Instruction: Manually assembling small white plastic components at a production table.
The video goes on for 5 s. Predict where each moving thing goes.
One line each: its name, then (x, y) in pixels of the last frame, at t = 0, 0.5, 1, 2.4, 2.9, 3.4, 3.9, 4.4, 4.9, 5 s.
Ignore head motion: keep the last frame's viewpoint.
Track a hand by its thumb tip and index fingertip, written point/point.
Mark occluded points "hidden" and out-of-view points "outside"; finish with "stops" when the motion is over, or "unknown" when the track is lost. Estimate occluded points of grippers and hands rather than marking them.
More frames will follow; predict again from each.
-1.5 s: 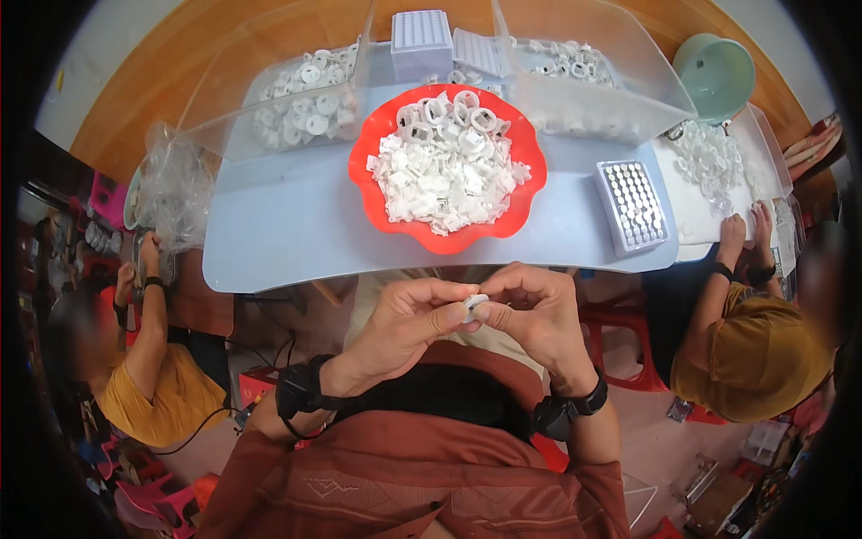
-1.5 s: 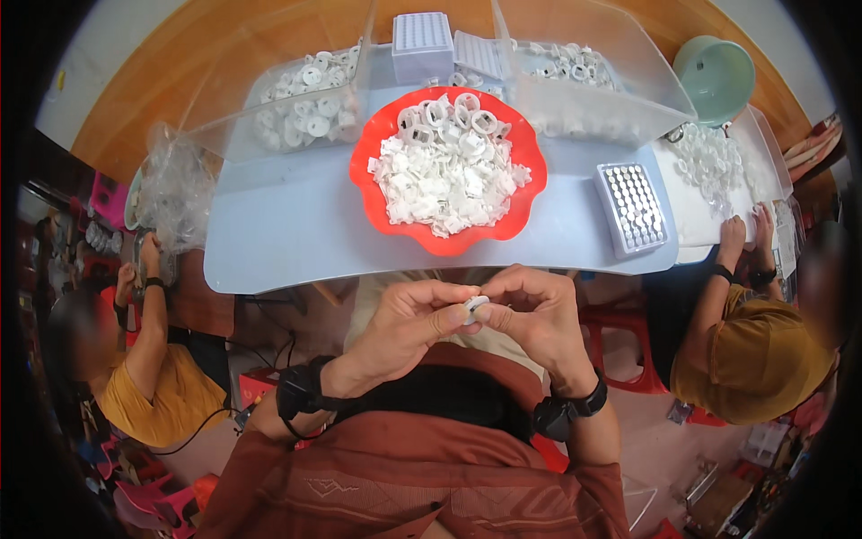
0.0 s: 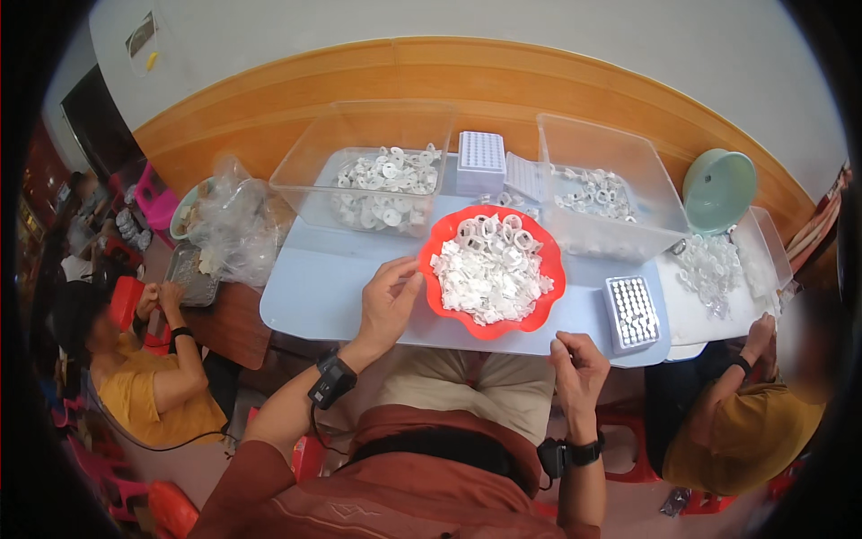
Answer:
right hand: (553, 347)/(553, 339) (551, 336)/(550, 330) (545, 334)/(544, 330) (540, 330)/(539, 327) stops

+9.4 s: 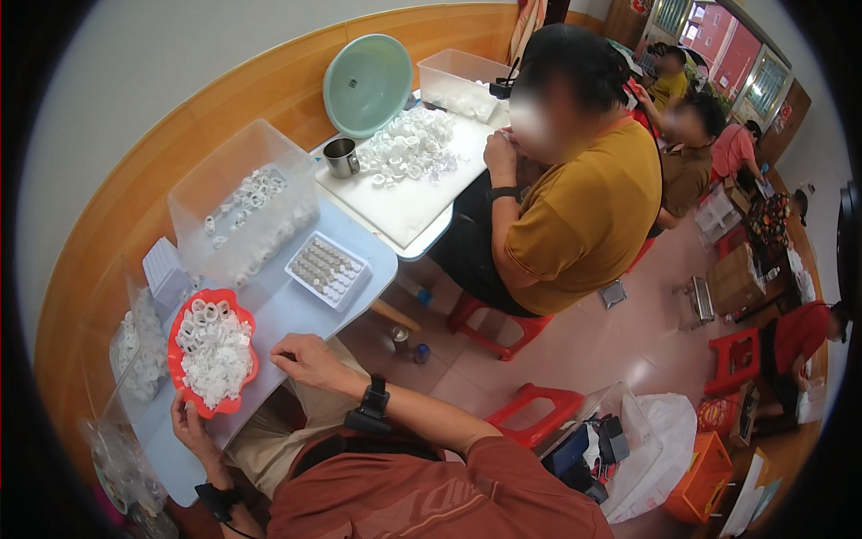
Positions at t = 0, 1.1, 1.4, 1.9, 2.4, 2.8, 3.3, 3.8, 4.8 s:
left hand: (188, 402)/(182, 389) (189, 409)/(183, 395) (191, 409)/(185, 396) (196, 408)/(187, 394) (204, 407)/(192, 394) (207, 406)/(195, 393) (208, 405)/(197, 390) (209, 405)/(197, 390) (220, 401)/(216, 387)
right hand: (276, 358)/(276, 354) (280, 364)/(278, 359) (281, 360)/(279, 359) (285, 358)/(285, 355) (297, 354)/(296, 352) (291, 352)/(290, 349) (234, 332)/(228, 321) (228, 332)/(223, 320) (219, 387)/(217, 383)

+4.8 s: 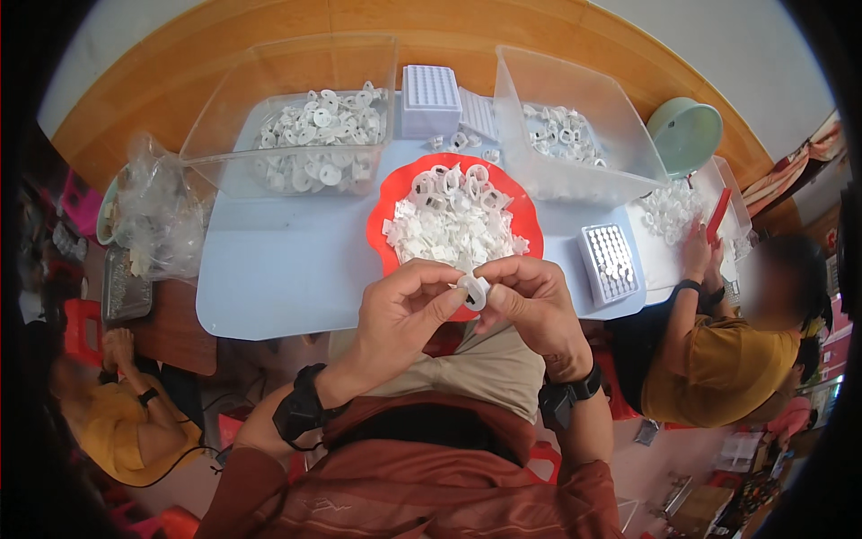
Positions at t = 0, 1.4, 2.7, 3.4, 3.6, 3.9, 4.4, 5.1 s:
round white plastic housing: (474, 291) (482, 304) (476, 320) (481, 328) (480, 329) (481, 331) (480, 331) (490, 332)
left hand: (459, 298)/(461, 278) (473, 318)/(479, 291) (466, 329)/(473, 305) (472, 338)/(478, 315) (471, 338)/(477, 317) (472, 341)/(479, 319) (471, 339)/(477, 318) (480, 339)/(486, 319)
right hand: (490, 290)/(475, 277) (498, 306)/(487, 287) (621, 278)/(619, 268) (627, 282)/(628, 277) (627, 282)/(627, 277) (627, 281)/(626, 280) (633, 284)/(632, 276) (621, 280)/(617, 268)

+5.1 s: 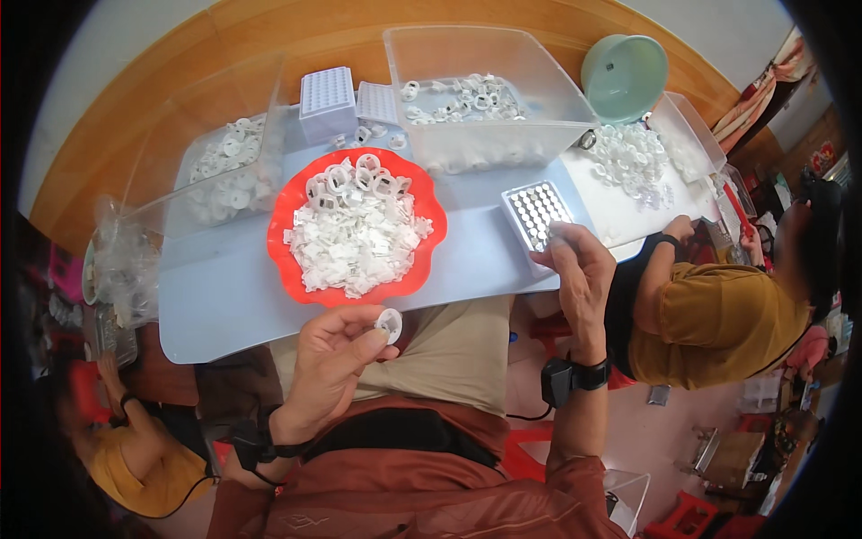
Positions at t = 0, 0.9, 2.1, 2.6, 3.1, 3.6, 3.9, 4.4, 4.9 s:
round white plastic housing: (388, 325) (386, 321) (397, 338) (404, 346) (409, 361) (417, 367) (409, 360) (398, 358) (406, 373)
small silver button battery: (554, 229) (435, 297) (407, 334) (406, 348) (411, 358) (416, 367) (409, 360) (398, 358) (404, 373)
left hand: (375, 333)/(384, 311) (364, 322)/(380, 300) (377, 339)/(396, 320) (385, 346)/(402, 330) (401, 359)/(413, 343) (405, 364)/(421, 350) (390, 356)/(412, 344) (377, 352)/(398, 341) (386, 368)/(404, 355)
right hand: (556, 242)/(549, 229) (435, 306)/(430, 289) (421, 342)/(419, 332) (427, 351)/(419, 345) (422, 359)/(427, 350) (422, 370)/(429, 353) (461, 353)/(463, 335) (558, 276)/(560, 263) (564, 241)/(559, 227)

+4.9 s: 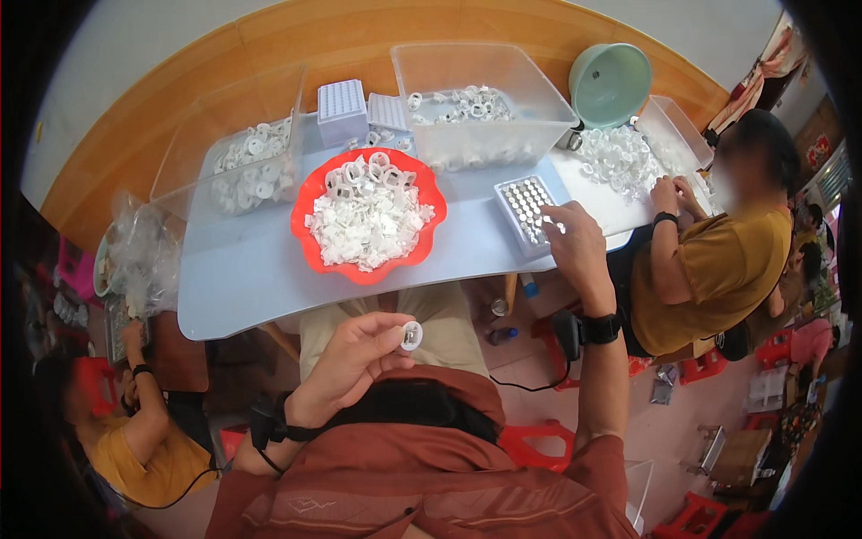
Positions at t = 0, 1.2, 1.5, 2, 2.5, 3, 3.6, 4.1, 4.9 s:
round white plastic housing: (411, 336) (403, 322) (402, 307) (400, 311) (406, 317) (411, 318) (413, 321) (419, 322) (425, 330)
small silver button battery: (409, 336) (402, 322) (401, 307) (398, 311) hidden hidden hidden hidden hidden
small silver button battery: hidden (554, 226) (463, 286) (408, 309) (407, 316) hidden hidden hidden (427, 331)
left hand: (394, 329)/(410, 321) (390, 317)/(404, 310) (388, 304)/(404, 296) (387, 308)/(404, 299) (394, 315)/(406, 306) (404, 320)/(417, 311) (408, 321)/(419, 313) (412, 320)/(424, 312) (418, 327)/(429, 321)
right hand: (551, 226)/(546, 214) (558, 232)/(558, 228) (475, 291)/(471, 280) (417, 317)/(412, 306) (422, 325)/(416, 316) (431, 329)/(417, 320) (428, 325)/(423, 321) (433, 328)/(428, 319) (435, 329)/(436, 317)

